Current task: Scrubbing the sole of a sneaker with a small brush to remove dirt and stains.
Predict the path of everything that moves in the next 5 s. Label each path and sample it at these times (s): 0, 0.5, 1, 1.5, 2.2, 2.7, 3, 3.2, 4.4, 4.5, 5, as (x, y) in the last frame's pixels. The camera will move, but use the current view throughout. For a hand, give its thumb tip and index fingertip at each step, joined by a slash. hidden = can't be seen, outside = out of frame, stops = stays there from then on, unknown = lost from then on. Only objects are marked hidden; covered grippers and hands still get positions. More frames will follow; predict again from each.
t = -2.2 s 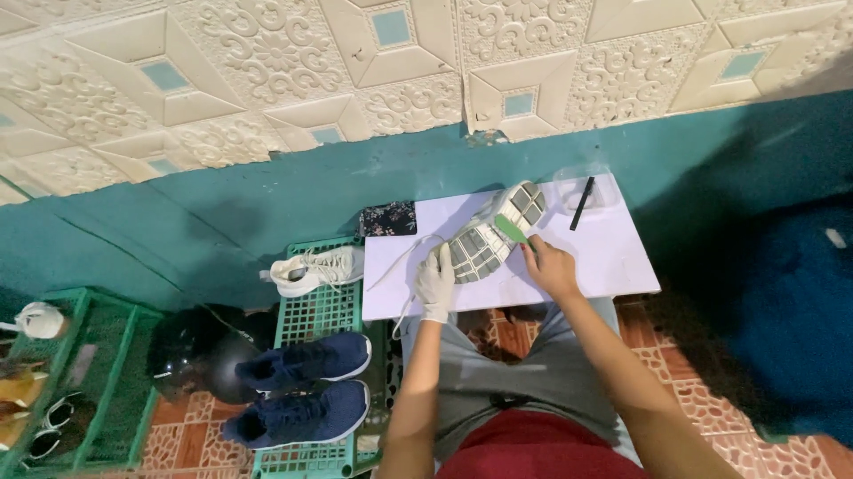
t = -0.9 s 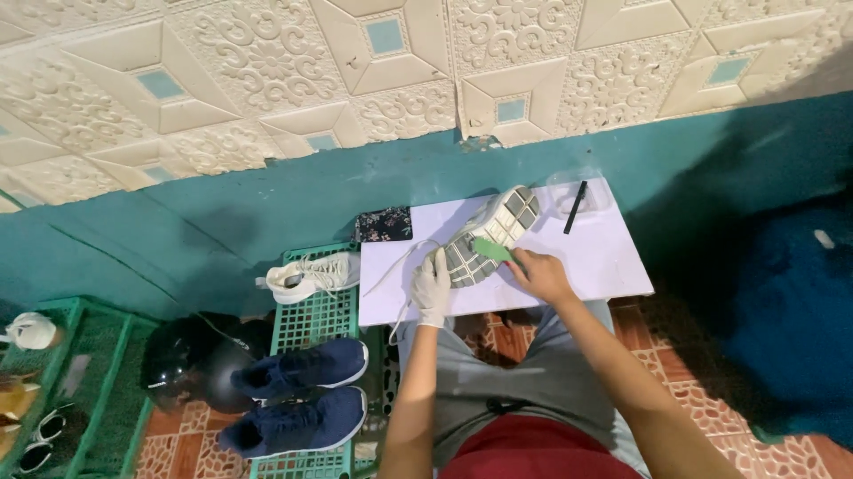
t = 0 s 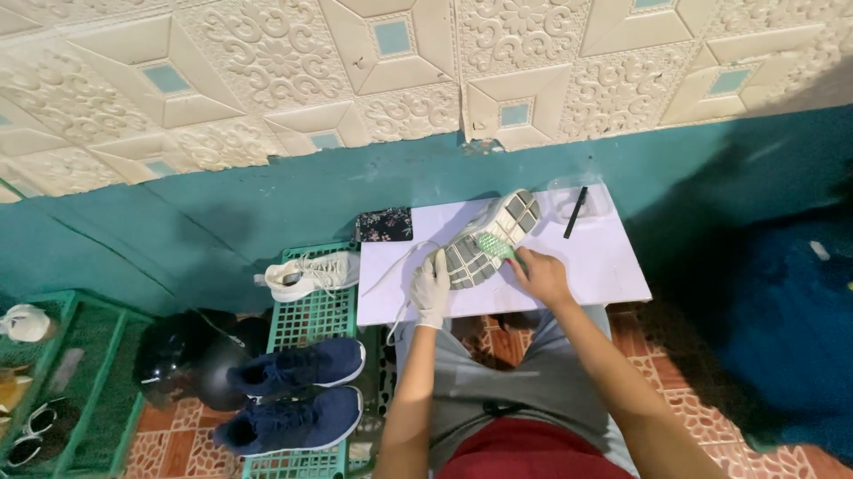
small green scrub brush: (501, 250) (494, 260) (497, 255) (517, 233) (503, 248) (510, 240) (507, 244) (513, 237) (504, 244) (496, 256) (501, 252)
right hand: (510, 260)/(519, 259) (502, 265)/(510, 262) (506, 263)/(512, 258) (524, 250)/(530, 251) (513, 261)/(519, 258) (518, 258)/(525, 257) (514, 262)/(521, 259) (521, 255)/(527, 253) (515, 261)/(517, 252) stops

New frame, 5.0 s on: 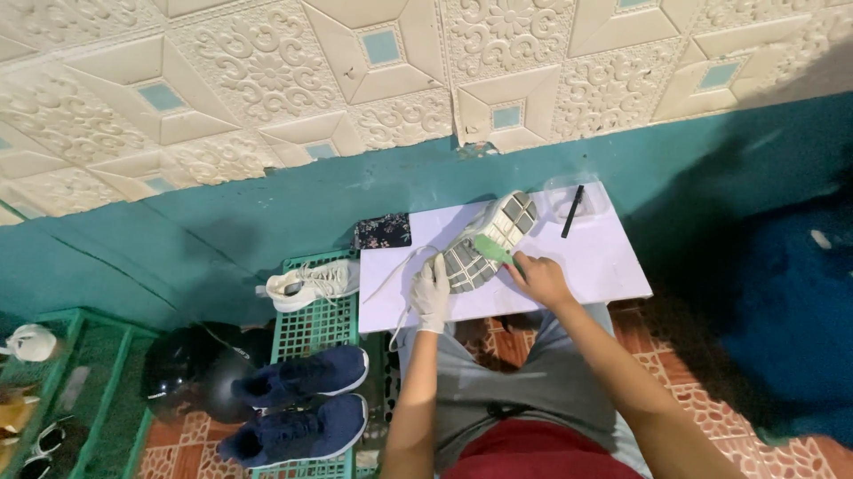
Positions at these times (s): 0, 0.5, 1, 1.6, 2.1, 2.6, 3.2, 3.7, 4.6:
small green scrub brush: (497, 253) (500, 247) (495, 254) (497, 252) (497, 254) (510, 237) (510, 237) (499, 246) (507, 241)

